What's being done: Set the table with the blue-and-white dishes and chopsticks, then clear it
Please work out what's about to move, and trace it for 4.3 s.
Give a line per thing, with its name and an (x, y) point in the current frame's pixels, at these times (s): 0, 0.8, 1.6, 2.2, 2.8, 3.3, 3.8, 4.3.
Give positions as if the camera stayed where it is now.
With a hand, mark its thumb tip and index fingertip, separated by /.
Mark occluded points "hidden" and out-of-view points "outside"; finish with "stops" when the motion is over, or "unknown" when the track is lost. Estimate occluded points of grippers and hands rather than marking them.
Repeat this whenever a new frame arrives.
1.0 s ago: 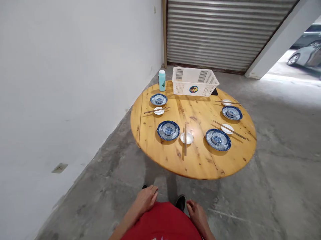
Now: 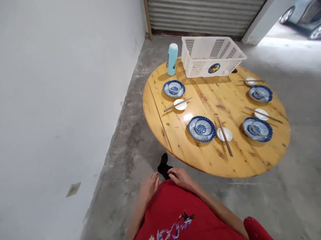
pair of wooden chopsticks: (178, 105) (178, 105) (178, 105) (178, 103) (179, 106) (182, 110) (198, 118) (204, 120)
pair of wooden chopsticks: (225, 136) (225, 136) (225, 136) (225, 136) (225, 136) (224, 134) (224, 132) (206, 125)
left hand: (158, 179)/(159, 175) (156, 125)/(157, 125) (169, 105)/(168, 108) (177, 106)/(175, 109) (176, 111)/(173, 116) (181, 114)/(181, 120) (200, 122)/(200, 127) (205, 127)/(205, 134)
right hand: (171, 175)/(167, 175) (180, 145)/(176, 143) (168, 131)/(168, 132) (169, 131)/(168, 130) (208, 138)/(213, 138) (224, 146)/(228, 146) (214, 139)/(210, 142) (195, 136)/(194, 133)

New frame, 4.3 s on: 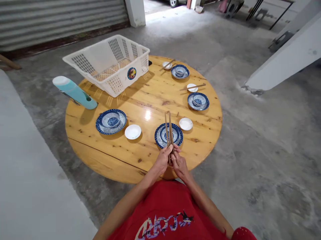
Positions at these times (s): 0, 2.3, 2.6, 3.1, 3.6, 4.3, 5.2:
pair of wooden chopsticks: (167, 136) (275, 157) (255, 125) (230, 107) (225, 91) (211, 87) (202, 72)
pair of wooden chopsticks: (171, 135) (292, 161) (262, 126) (234, 104) (227, 89) hidden hidden
pair of wooden chopsticks: (193, 87) (193, 87) (193, 87) (193, 87) (193, 87) (193, 86) (197, 76)
left hand: (174, 146)/(178, 148) (261, 157)/(259, 171) (260, 128)/(261, 137) (242, 103)/(244, 109) (241, 88)/(240, 93) (221, 81)/(221, 85) (209, 65)/(209, 70)
right hand: (172, 155)/(168, 150) (270, 164)/(261, 170) (256, 134)/(251, 140) (239, 118)/(237, 122) (238, 98)/(235, 101) (209, 81)/(206, 79) (212, 73)/(209, 77)

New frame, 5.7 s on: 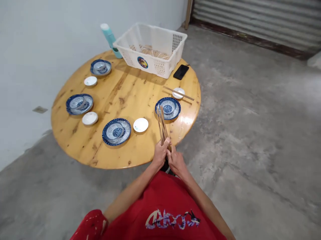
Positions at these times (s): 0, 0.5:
pair of wooden chopsticks: (164, 129) (166, 114)
left hand: (169, 137)/(170, 143) (171, 116)/(173, 123)
right hand: (167, 150)/(168, 149) (170, 130)/(171, 127)

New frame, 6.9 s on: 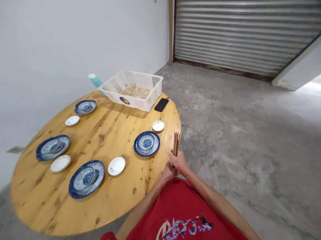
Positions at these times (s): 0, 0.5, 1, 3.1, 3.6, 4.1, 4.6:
pair of wooden chopsticks: (176, 151) (185, 146) (180, 149) (176, 158) (177, 157) (163, 161) (153, 162)
right hand: (166, 151)/(172, 158) (177, 145)/(181, 152) unknown

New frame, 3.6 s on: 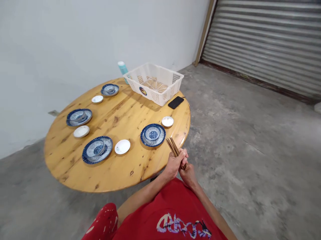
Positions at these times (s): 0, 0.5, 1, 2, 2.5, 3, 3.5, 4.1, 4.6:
pair of wooden chopsticks: (177, 154) (163, 154) (155, 151) (149, 152) (162, 151) (177, 155) (177, 144) (173, 119) (164, 70)
left hand: (187, 151)/(187, 158) (161, 141)/(167, 149) (151, 138)/(157, 147) (150, 142)/(152, 150) (164, 142)/(165, 149) (186, 150)/(185, 157) (183, 134)/(184, 142) (173, 106)/(176, 112) (160, 116)/(160, 117)
right hand: (179, 165)/(179, 170) (166, 166)/(168, 168) (155, 164)/(161, 168) (155, 167)/(159, 169) (167, 170)/(169, 172) (181, 173)/(184, 176) (185, 159)/(184, 158) (181, 125)/(179, 125) (172, 80)/(174, 82)

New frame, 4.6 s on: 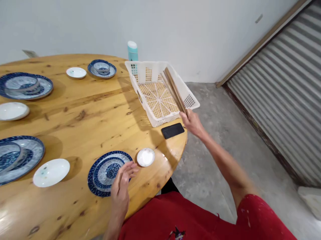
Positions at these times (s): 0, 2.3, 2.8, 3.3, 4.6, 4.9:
left hand: (126, 173)/(131, 164) (150, 156)/(149, 154) (152, 154)/(151, 152) (156, 158)/(155, 157) (161, 155)/(159, 155) (161, 156)/(160, 155)
right hand: (180, 114)/(181, 118) (173, 104)/(179, 105) (182, 133)/(178, 126) (176, 136)/(170, 125) stops

